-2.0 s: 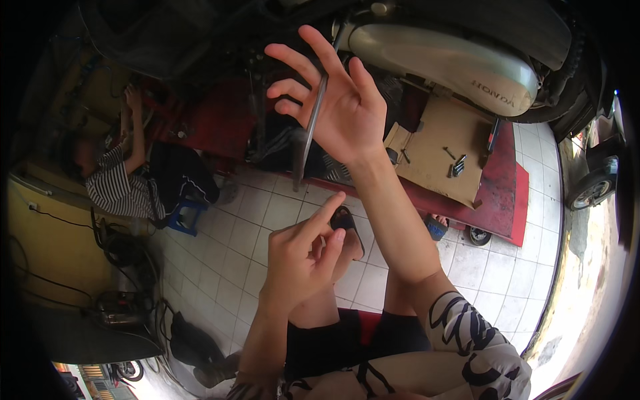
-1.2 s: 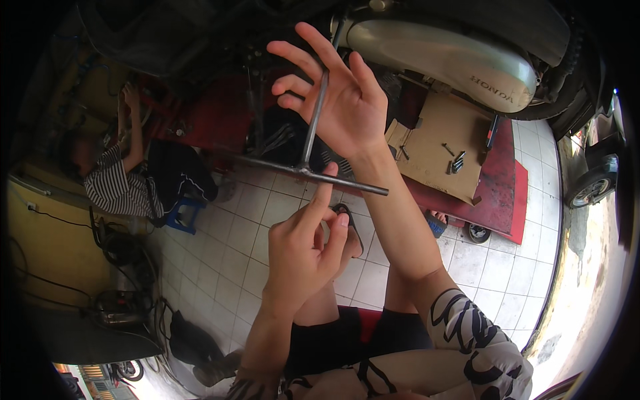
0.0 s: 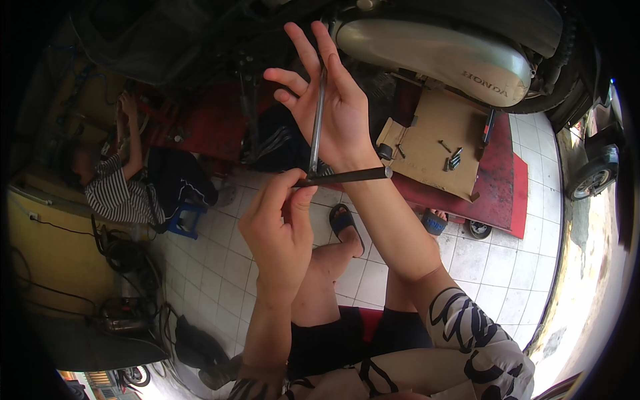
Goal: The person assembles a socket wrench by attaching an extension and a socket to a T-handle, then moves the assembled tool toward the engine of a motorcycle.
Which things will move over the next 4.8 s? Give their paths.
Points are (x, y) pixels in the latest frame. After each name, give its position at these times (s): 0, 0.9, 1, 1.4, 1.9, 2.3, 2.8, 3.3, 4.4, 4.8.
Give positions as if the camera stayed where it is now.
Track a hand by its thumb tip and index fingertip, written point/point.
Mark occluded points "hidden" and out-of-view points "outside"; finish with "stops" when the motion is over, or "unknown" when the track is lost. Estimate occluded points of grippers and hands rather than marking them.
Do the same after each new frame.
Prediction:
metal T-handle socket wrench: (320, 108) (273, 104) (280, 104) (284, 102) (285, 104) (280, 102) (283, 100) (290, 96) (294, 97) (296, 102)
left hand: (306, 184)/(298, 175) (264, 179)/(261, 165) (277, 182)/(278, 172) (273, 169)/(280, 147) (263, 174)/(241, 142) (247, 166)/(260, 162) (222, 164)/(292, 155) (282, 198)/(281, 150) (290, 200)/(270, 139) (273, 205)/(251, 166)
right hand: (337, 52)/(318, 26) (273, 84)/(257, 42) (284, 77)/(265, 39) (307, 62)/(272, 32) (319, 56)/(275, 27) (310, 60)/(252, 38) (310, 58)/(251, 40) (320, 55)/(261, 33) (329, 51)/(280, 20) (335, 50)/(289, 14)

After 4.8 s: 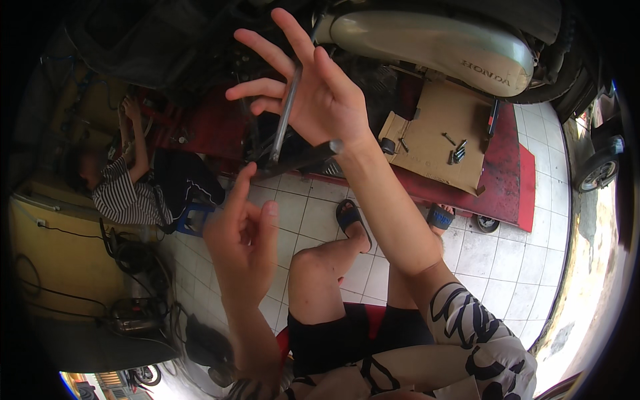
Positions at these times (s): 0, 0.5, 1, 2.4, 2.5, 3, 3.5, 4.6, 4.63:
metal T-handle socket wrench: (290, 100) (286, 100) (294, 96) (294, 100) (295, 100) (295, 101) (307, 100) (305, 106) (305, 106)
left hand: (272, 204)/(250, 166) (313, 212)/(272, 132) (310, 229)/(301, 176) (318, 246)/(298, 182) (334, 253)/(315, 178) (330, 244)/(302, 174) (294, 217)/(261, 165) (298, 194)/(300, 186) (298, 193)/(300, 185)

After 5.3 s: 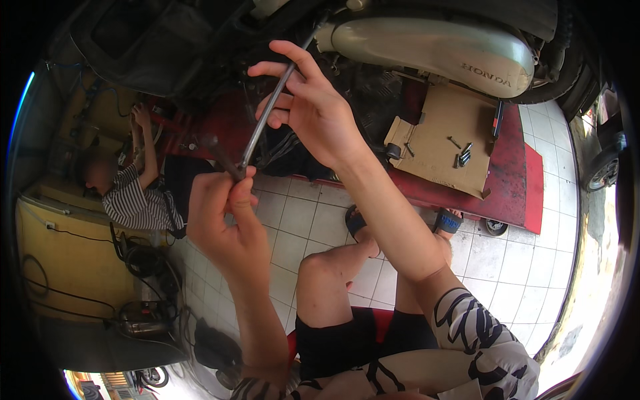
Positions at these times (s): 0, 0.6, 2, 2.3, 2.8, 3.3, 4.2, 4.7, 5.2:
metal T-handle socket wrench: (276, 94) (281, 121) (284, 113) (289, 110) (285, 110) (297, 108) (302, 107) (305, 104) (308, 107)
left hand: (243, 175)/(245, 172) (272, 178)/(301, 185) (335, 233)/(317, 174) (259, 211)/(227, 167) (330, 232)/(286, 160) (354, 245)/(339, 194) (349, 239)/(333, 184) (313, 226)/(286, 181) (300, 223)/(245, 163)
right hand: (293, 77)/(274, 47) (292, 90)/(247, 95) (303, 70)/(260, 45) (309, 64)/(263, 40) (304, 69)/(264, 45) (313, 65)/(279, 33) (321, 60)/(286, 27) unknown

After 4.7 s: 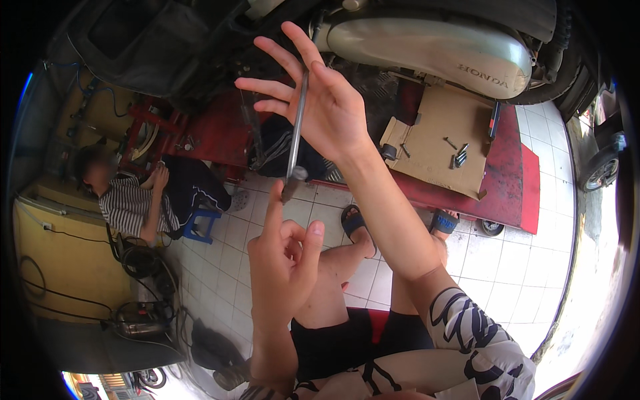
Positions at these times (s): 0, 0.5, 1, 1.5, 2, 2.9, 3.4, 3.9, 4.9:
metal T-handle socket wrench: (301, 105) (303, 109) (305, 111) (309, 111) (296, 110) (300, 109) (305, 140) (326, 140) (316, 131)
left hand: (309, 228)/(282, 182) (295, 225)/(241, 164) (346, 248)/(323, 181) (335, 241)/(307, 188) (306, 217)/(268, 177) (310, 201)/(289, 171) (336, 190)/(338, 199) (362, 193)/(366, 200) (356, 187)/(358, 195)

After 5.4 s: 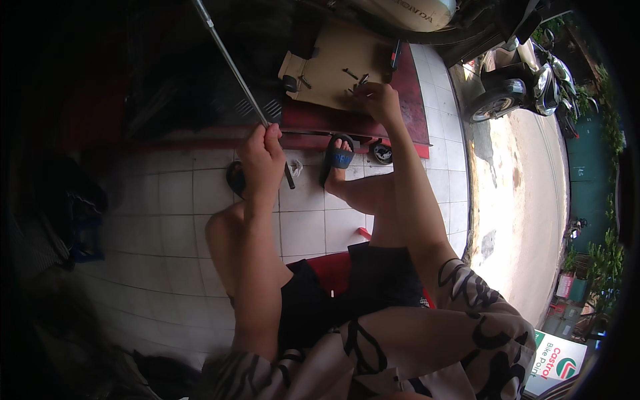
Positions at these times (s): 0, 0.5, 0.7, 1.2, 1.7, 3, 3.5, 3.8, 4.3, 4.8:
metal T-handle socket wrench: (233, 66) (246, 70) (266, 66) (341, 81) (321, 84) (337, 85) (340, 89) (353, 95) (363, 91) (363, 92)
left hand: (275, 126)/(275, 133) (283, 130)/(284, 139) (291, 134)/(288, 143) (312, 141)/(302, 150) (306, 141)/(299, 149) (308, 141)/(300, 153) (306, 141)/(302, 151) (295, 123)/(296, 122) (293, 76)/(301, 73) (298, 75)/(302, 72)
right hand: (360, 93)/(357, 90) (358, 90)/(356, 88) (342, 98)/(338, 97) (320, 119)/(318, 117) (309, 127)/(297, 127) (340, 89)/(338, 96) (342, 89)/(342, 102) (353, 94)/(353, 111) (366, 91)/(348, 110) (366, 97)/(349, 112)

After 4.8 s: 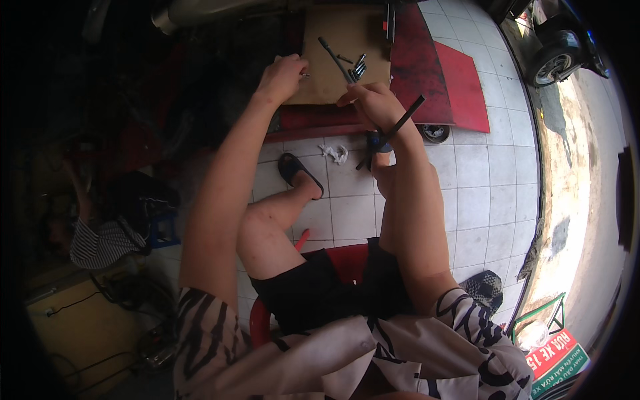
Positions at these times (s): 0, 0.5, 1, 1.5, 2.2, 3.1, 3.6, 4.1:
metal T-handle socket wrench: (348, 80) (293, 127) (285, 118) (288, 122) (288, 121) (276, 136) (275, 147) (272, 112)
long steel bolt: (304, 74) (263, 89) (217, 110) (213, 110) (213, 112) (215, 106) (197, 117) (159, 66)
left hand: (296, 75)/(299, 71) (235, 109)/(231, 107) (228, 107)/(226, 103) (224, 109)/(221, 95) (222, 109)/(223, 102) (224, 108)/(235, 100) (206, 117)/(211, 107) (167, 72)/(185, 70)
right hand: (348, 86)/(341, 104) (319, 142)/(321, 158) (321, 132)/(323, 152) (322, 132)/(326, 157) (320, 128)/(317, 140) (296, 155)/(298, 163) (301, 169)/(305, 174) (290, 148)/(292, 154)

